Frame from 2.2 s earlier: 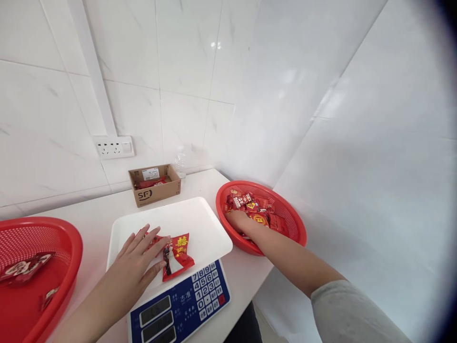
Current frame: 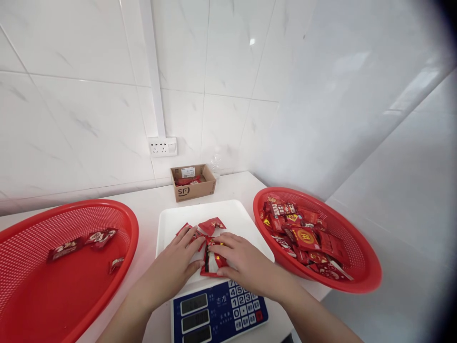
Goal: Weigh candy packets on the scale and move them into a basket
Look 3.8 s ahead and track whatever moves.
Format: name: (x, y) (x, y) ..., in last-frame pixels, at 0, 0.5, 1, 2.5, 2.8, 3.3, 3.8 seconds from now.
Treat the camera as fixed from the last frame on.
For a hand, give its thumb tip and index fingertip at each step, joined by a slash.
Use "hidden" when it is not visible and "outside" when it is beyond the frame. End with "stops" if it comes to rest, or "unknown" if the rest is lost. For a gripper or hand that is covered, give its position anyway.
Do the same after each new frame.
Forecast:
red candy packet with gold lettering and circles: (211, 226) (211, 226) (209, 228) (212, 224) (222, 221) (214, 225) (217, 224)
left hand: (202, 260)/(209, 239) (208, 258)/(207, 232) (206, 246)/(205, 226) (190, 233)/(191, 238) (172, 225)/(172, 220) (181, 230)/(181, 224) (188, 232)/(188, 227)
right hand: (218, 270)/(206, 253) (222, 233)/(212, 221) (217, 223)/(204, 222) (225, 221)/(227, 232) (232, 215)/(236, 223) (216, 232)/(208, 225) (207, 276)/(202, 244)

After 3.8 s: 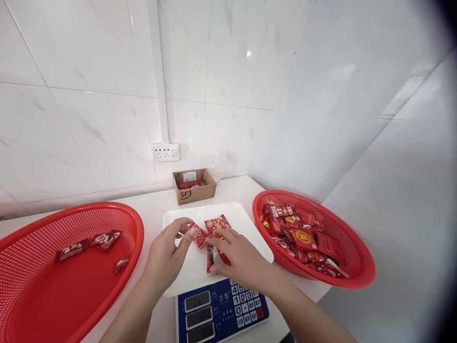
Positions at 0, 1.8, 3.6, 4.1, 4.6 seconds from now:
left hand: (193, 228)/(193, 224) (201, 239)/(201, 232) (223, 275)/(224, 251) (221, 273)/(222, 249) (220, 271)/(223, 249)

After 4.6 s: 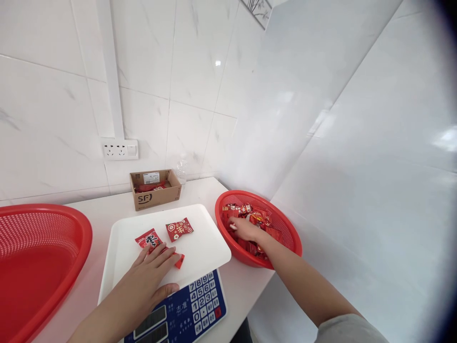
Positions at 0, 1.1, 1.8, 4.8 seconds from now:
red candy packet with gold lettering and circles: (179, 229) (179, 229) (169, 238) (182, 229)
red candy packet with black characters: (149, 239) (149, 239) (145, 240) (158, 230)
small orange-red candy packet: (178, 260) (171, 268) (167, 264) (168, 251)
small orange-red candy packet: hidden hidden (180, 257) (178, 244)
left hand: (177, 283)/(183, 257) (174, 278)/(177, 265) (168, 271)/(168, 238) (109, 217)/(101, 210)

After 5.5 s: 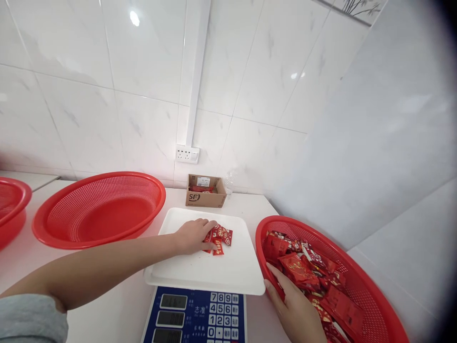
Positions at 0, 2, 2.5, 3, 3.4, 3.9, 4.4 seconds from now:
red candy packet with gold lettering and circles: (222, 234) hidden (100, 233) stops
red candy packet with black characters: (208, 232) hidden (127, 208) stops
left hand: (215, 247)/(217, 227) (167, 200)/(167, 195) (170, 213)/(174, 197) (180, 224)/(184, 212) (184, 232)/(188, 218) (186, 236)/(192, 222) (188, 239)/(195, 225)
right hand: (269, 280)/(267, 266) (271, 282)/(267, 269) (289, 289)/(273, 271) (281, 287)/(273, 261) (284, 296)/(275, 266) (287, 290)/(279, 260) (289, 290)/(277, 258)

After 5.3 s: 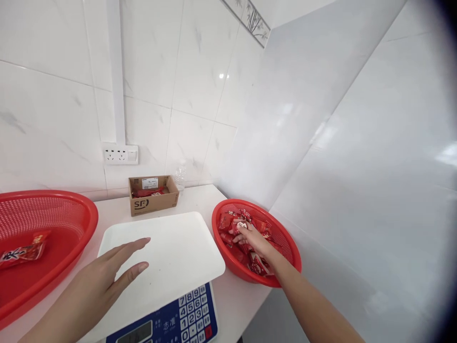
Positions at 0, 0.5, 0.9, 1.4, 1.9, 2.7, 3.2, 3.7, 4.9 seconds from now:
dark red candy packet with white circle: (241, 227) (170, 269) (157, 276) (160, 264) (159, 258) (164, 243) stops
left hand: (142, 263)/(147, 242) (162, 268)/(164, 275) (149, 260)/(146, 289) (157, 265)/(158, 287) (119, 242)/(118, 230) (138, 253)/(137, 232) (142, 255)/(141, 235) (143, 257)/(144, 236) (149, 257)/(149, 237)
right hand: (237, 225)/(233, 224) (176, 256)/(170, 269) (170, 250)/(169, 280) (173, 248)/(177, 265) (171, 257)/(165, 244) (239, 262)/(228, 251) (238, 266)/(230, 239) (234, 246)/(229, 246) (240, 227)/(241, 224)

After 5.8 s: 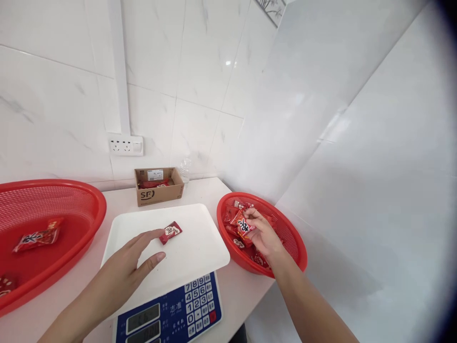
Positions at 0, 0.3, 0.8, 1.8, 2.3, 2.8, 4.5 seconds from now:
red candy packet with black characters: (243, 227) (187, 272) (173, 255) (163, 247) (154, 247) (153, 248) (153, 250)
left hand: (161, 250)/(165, 232) (174, 261)/(178, 261) (165, 251)/(164, 259) (161, 266)/(173, 257) (158, 258)/(163, 241) (157, 259)/(162, 239) (158, 266)/(165, 241)
right hand: (244, 222)/(247, 215) (196, 266)/(197, 247) (170, 266)/(167, 276) (222, 233)/(217, 226) (230, 236)/(227, 236) unknown

